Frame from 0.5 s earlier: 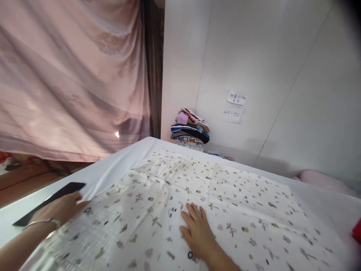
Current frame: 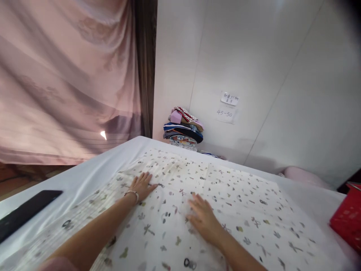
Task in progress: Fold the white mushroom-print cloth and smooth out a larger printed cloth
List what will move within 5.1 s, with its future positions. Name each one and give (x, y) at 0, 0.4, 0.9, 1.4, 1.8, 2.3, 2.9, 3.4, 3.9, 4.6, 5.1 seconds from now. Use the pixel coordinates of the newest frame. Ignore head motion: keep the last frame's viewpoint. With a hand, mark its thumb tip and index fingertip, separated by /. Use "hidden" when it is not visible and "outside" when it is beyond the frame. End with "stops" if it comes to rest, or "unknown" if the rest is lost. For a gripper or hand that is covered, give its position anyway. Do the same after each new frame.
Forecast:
large white printed cloth: (183, 209) (186, 207) (186, 206) (185, 204) (184, 204) (183, 203) (179, 201) (179, 203) (179, 202) (172, 201) (178, 204)
right hand: (191, 214)/(190, 200) (230, 194)/(234, 188) unknown

